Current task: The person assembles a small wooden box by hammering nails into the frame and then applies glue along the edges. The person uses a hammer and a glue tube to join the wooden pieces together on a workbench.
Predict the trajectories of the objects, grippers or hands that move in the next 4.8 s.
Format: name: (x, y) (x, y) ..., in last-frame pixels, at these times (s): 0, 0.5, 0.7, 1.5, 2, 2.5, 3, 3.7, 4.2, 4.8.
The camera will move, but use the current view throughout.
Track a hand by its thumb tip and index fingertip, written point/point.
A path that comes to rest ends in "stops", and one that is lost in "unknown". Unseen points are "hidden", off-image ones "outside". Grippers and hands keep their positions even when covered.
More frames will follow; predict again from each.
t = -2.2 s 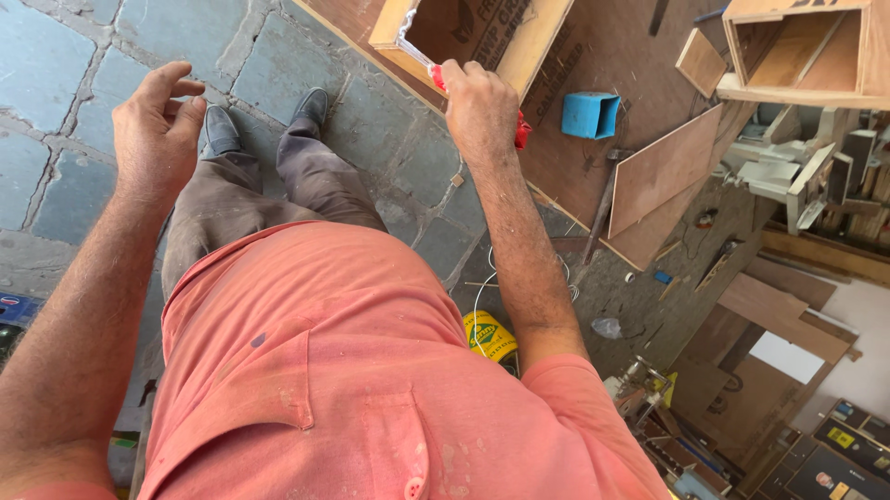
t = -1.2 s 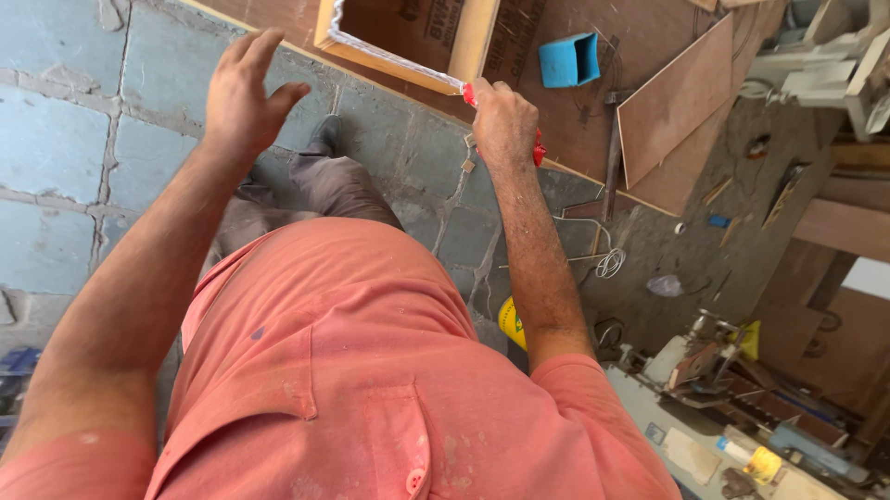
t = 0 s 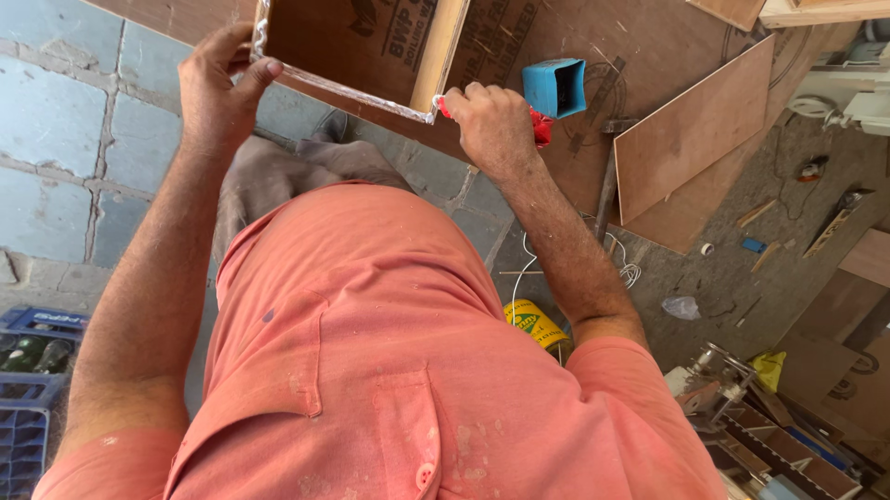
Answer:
red and white glue pouch: (503, 121) (494, 108) (497, 95) (502, 27) outside outside outside outside outside outside
left hand: (284, 66)/(262, 27) (293, 66)/(269, 29) (293, 66)/(271, 30) (284, 49)/(266, 10) (284, 37)/(266, 1) (295, 41)/(276, 3) (305, 45)/(288, 6) (307, 59)/(291, 17) (311, 64)/(295, 22) (308, 69)/(290, 26)
right hand: (467, 108)/(462, 105) (473, 83)/(472, 86) (481, 64)/(479, 68) outside outside outside outside outside unknown

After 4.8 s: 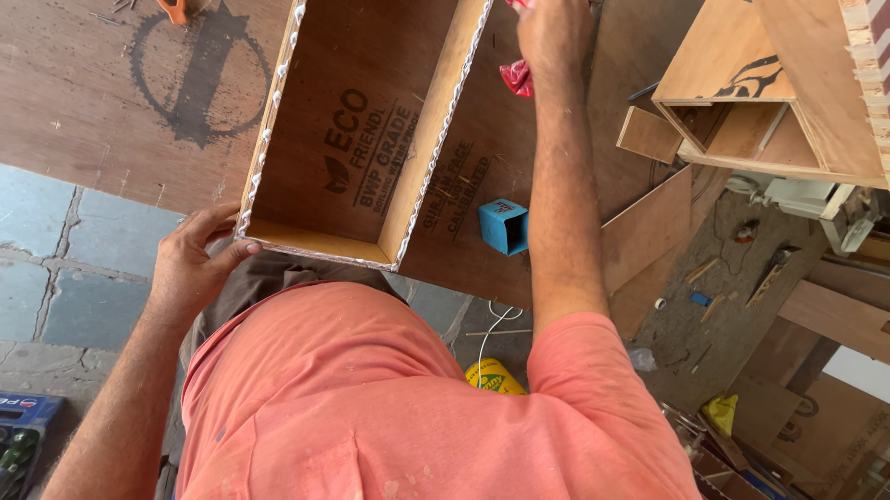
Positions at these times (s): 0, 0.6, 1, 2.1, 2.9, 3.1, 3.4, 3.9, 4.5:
red and white glue pouch: (519, 69) (182, 369) (159, 371) (265, 161) (356, 62) (361, 52) (369, 35) (386, 1) (565, 146)
left hand: (260, 247)/(244, 204) (230, 249)/(219, 200) (227, 244)/(220, 203) (228, 246)/(224, 204) (223, 242)/(230, 203) (221, 241)/(232, 203) (219, 243)/(233, 204) (226, 236)/(241, 206) (240, 193)/(233, 165)
right hand: outside (304, 147)/(296, 148) (240, 205)/(236, 202) (321, 40)/(309, 30) outside unknown

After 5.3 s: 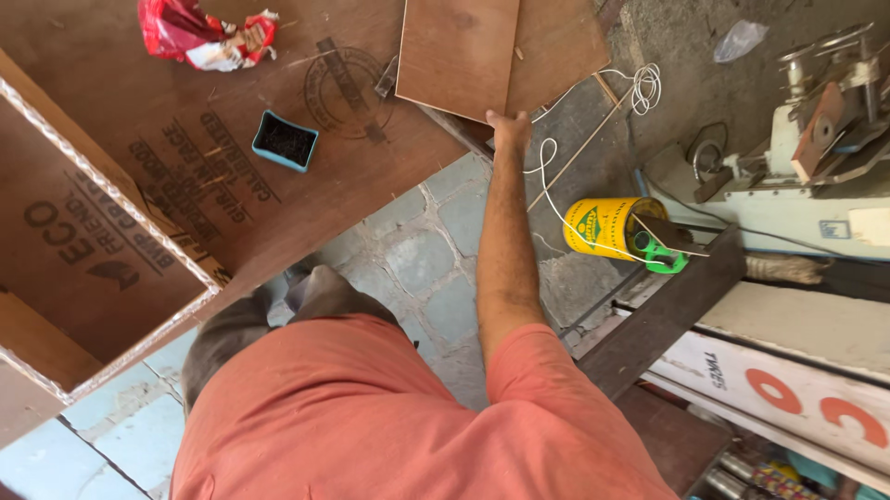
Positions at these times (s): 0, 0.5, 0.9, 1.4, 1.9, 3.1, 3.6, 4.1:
rectangular plywood panel with printed logo: (459, 44) (470, 25) (395, 154) (268, 250) (225, 229) outside outside outside
right hand: (488, 109)/(505, 111) (514, 81)/(520, 82) (414, 239)/(416, 242) (289, 363)/(279, 354) (351, 303)/(337, 275) (540, 105)/(537, 97) (536, 88)/(533, 83) outside

